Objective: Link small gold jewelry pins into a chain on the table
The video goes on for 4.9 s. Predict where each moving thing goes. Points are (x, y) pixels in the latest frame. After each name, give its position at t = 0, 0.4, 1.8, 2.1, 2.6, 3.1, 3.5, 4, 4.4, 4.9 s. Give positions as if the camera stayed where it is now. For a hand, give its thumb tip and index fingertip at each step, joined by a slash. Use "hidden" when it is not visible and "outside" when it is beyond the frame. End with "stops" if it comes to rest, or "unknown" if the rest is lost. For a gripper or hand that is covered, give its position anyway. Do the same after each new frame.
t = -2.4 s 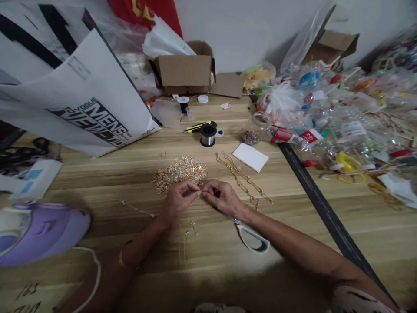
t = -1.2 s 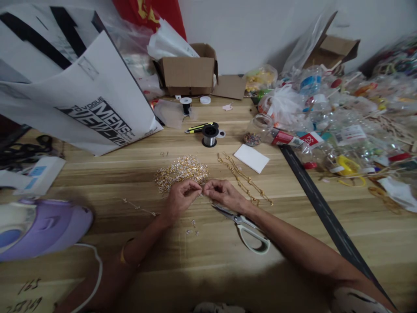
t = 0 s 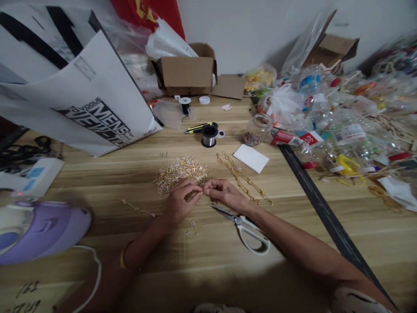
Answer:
left hand: (202, 192)/(204, 194) (201, 192)/(201, 194) (204, 192)/(200, 195) stops
right hand: (205, 192)/(205, 194) (205, 190)/(206, 193) (204, 193)/(205, 195) (205, 192)/(205, 193) (208, 187)/(209, 190) (207, 190)/(208, 192) (207, 184)/(207, 184) (207, 188)/(207, 188) (203, 199)/(203, 195) (206, 194)/(204, 199)

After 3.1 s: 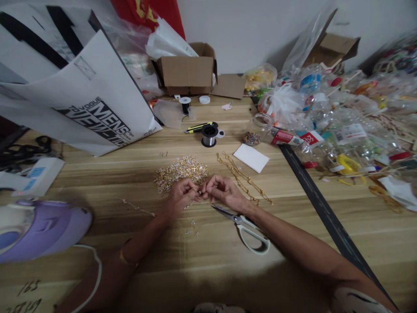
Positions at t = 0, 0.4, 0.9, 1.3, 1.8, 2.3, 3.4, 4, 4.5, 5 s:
left hand: (202, 191)/(195, 193) (201, 193)/(198, 195) (197, 190)/(195, 193) (199, 192)/(198, 194) (199, 191)/(198, 193) (198, 192)/(196, 193) (204, 194)/(202, 196) stops
right hand: (207, 189)/(208, 192) (207, 184)/(207, 183) (206, 187)/(207, 188) (203, 199)/(203, 195) (206, 194)/(204, 198) (205, 195)/(205, 199) (203, 196)/(205, 198) (206, 190)/(208, 195) stops

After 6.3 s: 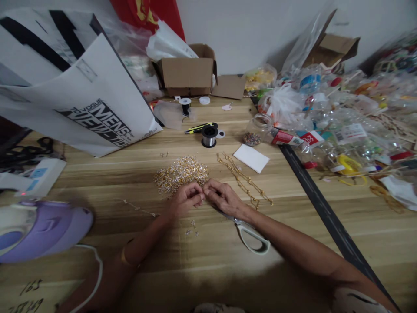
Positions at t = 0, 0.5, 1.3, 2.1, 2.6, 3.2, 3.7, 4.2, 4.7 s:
left hand: (207, 196)/(202, 197) (207, 196)/(203, 197) (207, 198)/(203, 200) (204, 191)/(202, 196) (202, 191)/(200, 197) (202, 191)/(203, 193) (202, 195)/(203, 192) (199, 195)/(198, 195) (199, 198)/(198, 195)
right hand: (206, 192)/(207, 197) (205, 192)/(207, 197) (206, 194)/(207, 197) (205, 196)/(206, 198) (206, 197)/(205, 201) (209, 189)/(210, 192) (209, 187)/(209, 190) (209, 182)/(207, 184) (246, 219)/(240, 208)

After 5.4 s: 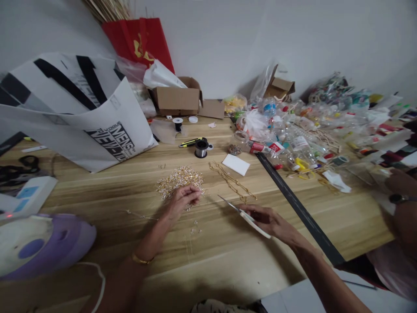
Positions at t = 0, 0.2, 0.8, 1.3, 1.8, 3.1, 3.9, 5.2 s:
white-handled scissors: (244, 215) (237, 218) (233, 223) (225, 212) (223, 197) (218, 207) (219, 207) (224, 206)
right hand: (248, 223)/(239, 209) (241, 228)/(229, 206) (235, 237)/(224, 211) (225, 227)/(222, 198) (222, 210)/(221, 190) (218, 218)/(215, 203) (219, 214)/(216, 203) (226, 215)/(220, 203)

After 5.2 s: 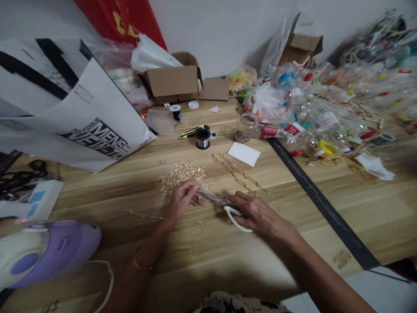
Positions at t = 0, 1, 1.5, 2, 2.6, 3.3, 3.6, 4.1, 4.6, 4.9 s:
white-handled scissors: (228, 207) (227, 208) (227, 208) (229, 209) (229, 210) (237, 226) stops
short beaded pin chain: (197, 194) (201, 197) (201, 198) (201, 198) (200, 197) (204, 200) (204, 201) (204, 200) (204, 200) (207, 200)
left hand: (201, 186)/(201, 190) (205, 189)/(205, 192) (205, 190)/(206, 193) (205, 190)/(206, 195) (205, 189)/(205, 194) (206, 192)/(207, 198) (208, 195)/(209, 200) (206, 196)/(205, 204) (206, 195)/(206, 202) (207, 200)/(211, 200)
right hand: (230, 218)/(223, 203) (226, 218)/(218, 202) (228, 218)/(219, 203) (229, 219)/(220, 208) (230, 218)/(220, 208) (246, 229)/(232, 220) (238, 212)/(230, 210) (213, 199)/(212, 199) (223, 202)/(218, 204) (231, 196)/(227, 197)

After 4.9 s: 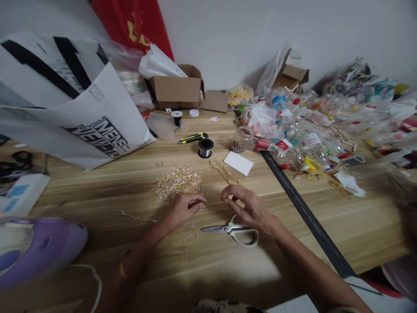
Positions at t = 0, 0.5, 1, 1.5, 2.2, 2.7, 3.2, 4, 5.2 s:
black spool of silver wire: (205, 149) (205, 149) (205, 149) (205, 149) (206, 142) (204, 139) (203, 143) stops
short beaded pin chain: (203, 204) (203, 204) (199, 205) (194, 206) (194, 206) (194, 206) (194, 206) (195, 200) (193, 211)
left hand: (203, 205)/(207, 204) (202, 206)/(210, 206) (201, 205)/(204, 208) (200, 179)/(200, 165) (209, 150)/(208, 131) (208, 150)/(208, 134) (204, 143)/(203, 131) (193, 194)/(196, 193) (186, 212)/(185, 218)
right hand: (227, 201)/(223, 202) (231, 206)/(229, 209) (228, 218)/(228, 223) (226, 219)/(225, 224) (232, 226)/(229, 232) (234, 227)/(235, 232) (236, 237)/(231, 236) (203, 206)/(202, 205) (203, 211)/(202, 209)

